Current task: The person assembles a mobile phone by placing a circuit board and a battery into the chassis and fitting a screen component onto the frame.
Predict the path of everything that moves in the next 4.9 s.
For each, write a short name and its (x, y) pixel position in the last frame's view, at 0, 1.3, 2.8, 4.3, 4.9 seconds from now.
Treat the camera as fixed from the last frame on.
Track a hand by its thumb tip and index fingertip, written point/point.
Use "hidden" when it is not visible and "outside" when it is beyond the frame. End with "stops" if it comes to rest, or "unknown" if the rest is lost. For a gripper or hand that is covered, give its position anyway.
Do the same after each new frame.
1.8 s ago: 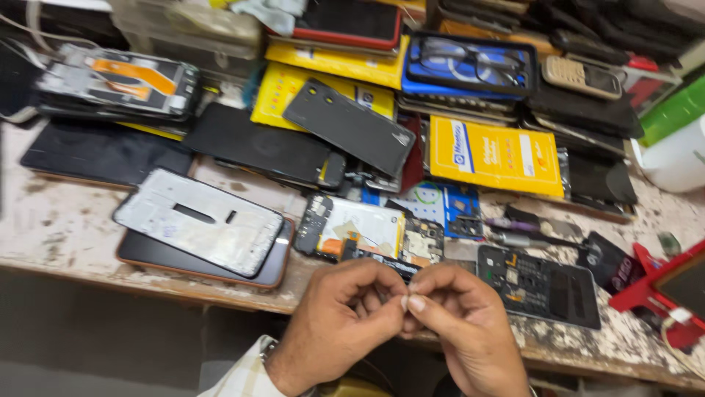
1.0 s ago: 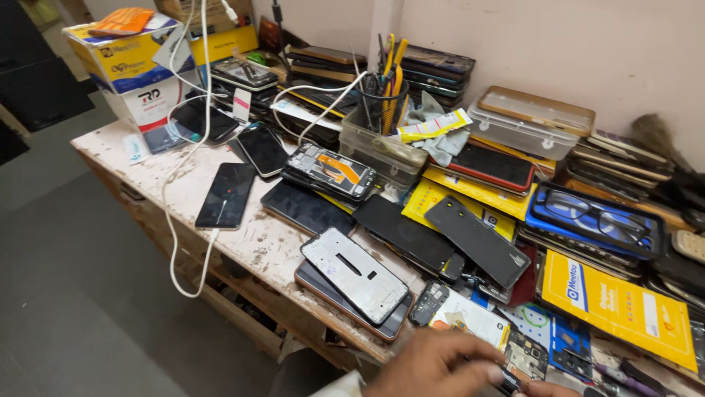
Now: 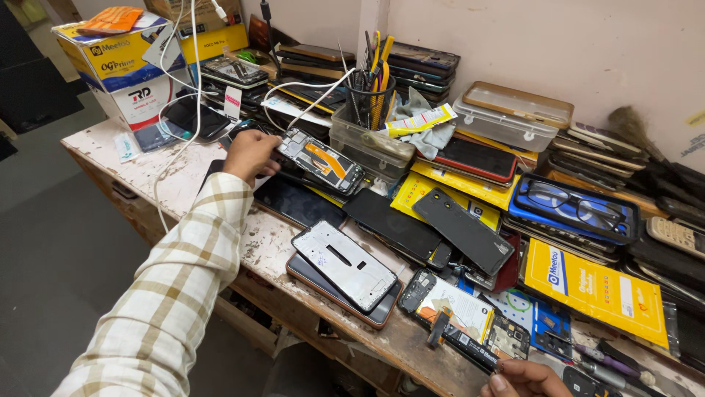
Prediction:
phone chassis with orange flex cable: (319, 161) outside outside outside outside
left hand: (289, 129)/(286, 140) (436, 365)/(444, 360) (504, 364)/(519, 303) (520, 382)/(521, 367) (512, 371)/(501, 362)
right hand: (498, 374)/(505, 369) outside (553, 367)/(545, 347) (531, 390)/(517, 359) (548, 395)/(547, 342)

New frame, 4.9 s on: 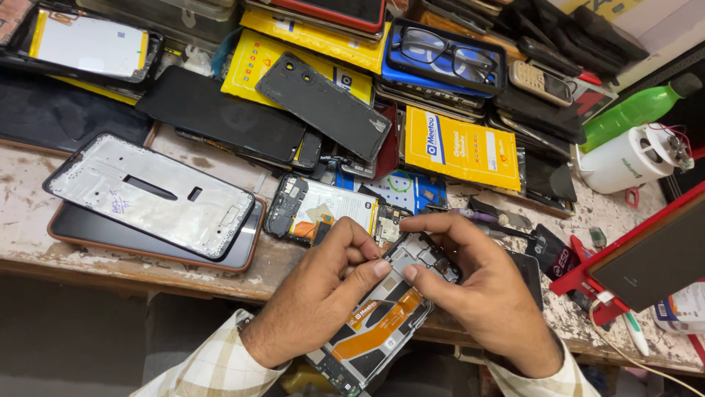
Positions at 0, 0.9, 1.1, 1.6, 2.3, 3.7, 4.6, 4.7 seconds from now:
phone chassis with orange flex cable: (380, 314) (386, 307) (387, 307) (383, 316) (399, 275) (386, 309) stops
left hand: (382, 266)/(372, 259) (393, 266)/(382, 254) (391, 267)/(383, 247) (394, 273)/(385, 257) (388, 262)/(377, 250) (388, 283)/(377, 274) (383, 276)/(370, 268) (383, 276)/(370, 268)
right hand: (410, 274)/(406, 230) (400, 272)/(408, 257) (408, 275)/(414, 258) (414, 276)/(416, 259) (413, 248)/(407, 217) (407, 267)/(403, 229) (406, 260)/(392, 225) (403, 258)/(390, 224)

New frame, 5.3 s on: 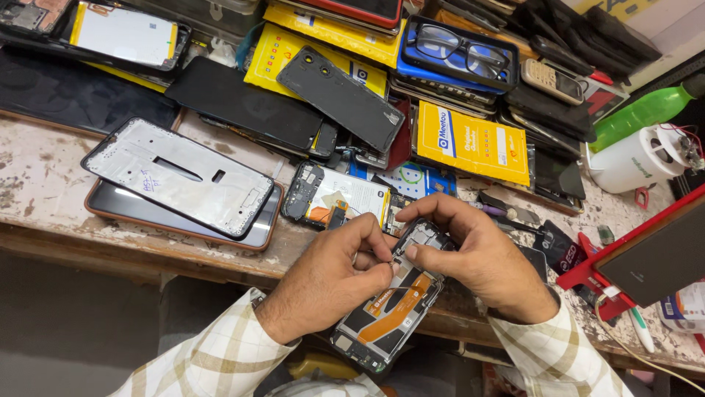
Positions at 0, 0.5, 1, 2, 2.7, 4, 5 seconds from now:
phone chassis with orange flex cable: (394, 298) (394, 295) (397, 288) (394, 281) (397, 280) (386, 279) (324, 222)
left hand: (388, 272)/(380, 260) (388, 274)/(381, 262) (400, 277)/(387, 247) (398, 251)/(389, 236) (398, 253)/(387, 230) (391, 247)/(393, 226) (287, 226)/(291, 200)
right hand: (410, 255)/(402, 220) (408, 251)/(403, 217) (408, 248)/(408, 214) (409, 242)/(417, 210) (411, 242)/(420, 209) (394, 245)/(403, 210) (178, 34)/(178, 18)

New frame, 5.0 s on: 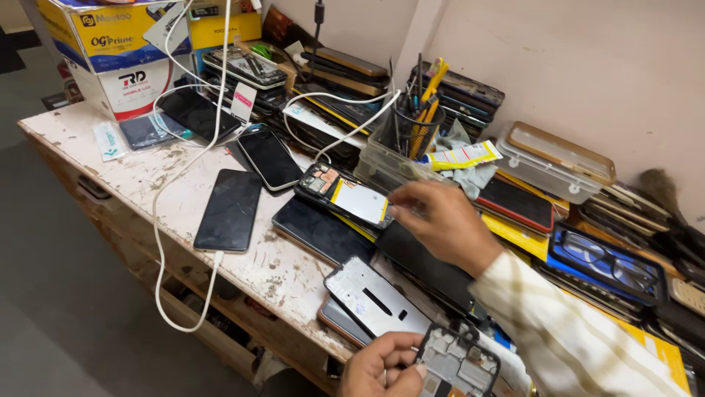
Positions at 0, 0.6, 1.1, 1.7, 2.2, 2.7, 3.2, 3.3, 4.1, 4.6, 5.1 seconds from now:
phone chassis with orange flex cable: (452, 380) (430, 371) (428, 375) (422, 375) (420, 379) outside outside outside outside outside outside
circuit board with copper shielding: (319, 180) (319, 180) (323, 180) (326, 180) (378, 189) outside outside outside outside outside outside
left hand: (417, 372)/(421, 345) (385, 378)/(396, 354) (382, 382)/(392, 357) (379, 382)/(388, 357) (386, 380)/(388, 353) outside/(431, 382) outside/(438, 390) outside/(442, 395) outside outside outside
right hand: (394, 212)/(394, 201) (315, 189)/(339, 182) (319, 197)/(340, 166) (336, 173)/(341, 169) (406, 181)/(396, 175) (573, 369)/(547, 352) outside/(542, 371) outside/(548, 387) outside outside outside

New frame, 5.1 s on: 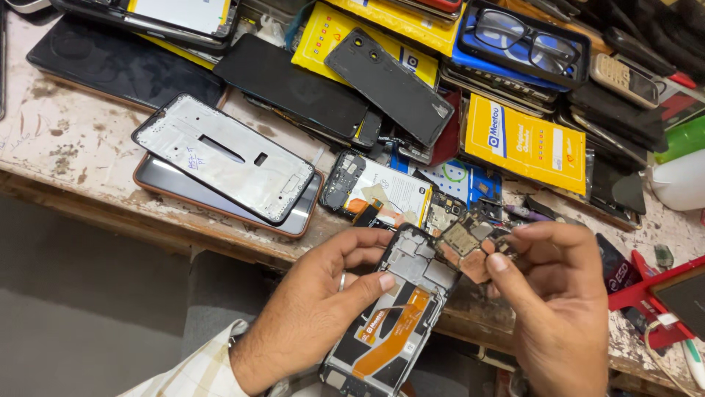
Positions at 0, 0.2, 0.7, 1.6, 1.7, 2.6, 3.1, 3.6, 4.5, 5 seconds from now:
phone chassis with orange flex cable: (391, 314) (393, 339) (395, 364) (416, 309) (416, 309) (415, 303) (418, 303) (412, 305) (409, 302) (408, 300)
circuit board with copper shielding: (474, 247) (478, 233) (415, 247) (435, 211) (435, 211) (433, 210) (502, 217) (466, 246) (456, 255) (456, 253)
left hand: (388, 281)/(395, 244) (390, 304)/(402, 262) (394, 328)/(397, 290) (422, 275)/(428, 238) (423, 276)/(428, 237) (412, 275)/(424, 234) stops
right hand: (499, 262)/(518, 237) (498, 263)/(497, 238) (418, 312)/(418, 234) (435, 262)/(445, 209) (436, 261)/(445, 209) (434, 260)/(443, 206) (528, 225)/(527, 201) (498, 259)/(496, 234) (493, 266)/(486, 244) (494, 264)/(488, 241)

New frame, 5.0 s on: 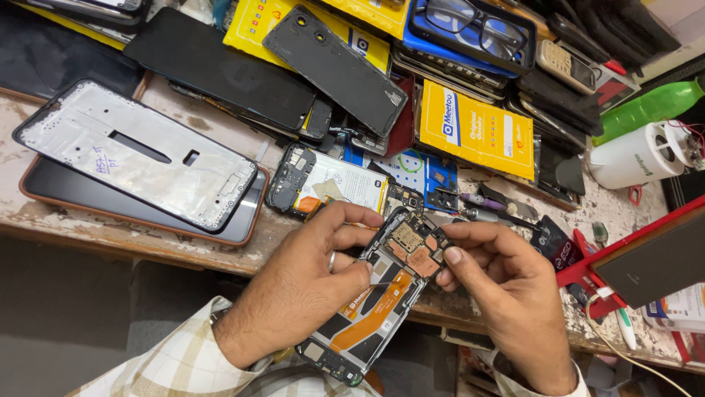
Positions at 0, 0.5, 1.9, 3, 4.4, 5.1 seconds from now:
circuit board with copper shielding: (416, 245) (457, 252) (456, 250) (451, 256) (466, 224) (502, 228)
right hand: (453, 253)/(446, 230) (482, 252)/(480, 234) (479, 258)/(488, 244) (465, 271)/(478, 266) (493, 253)/(492, 227) (510, 266)/(529, 245)

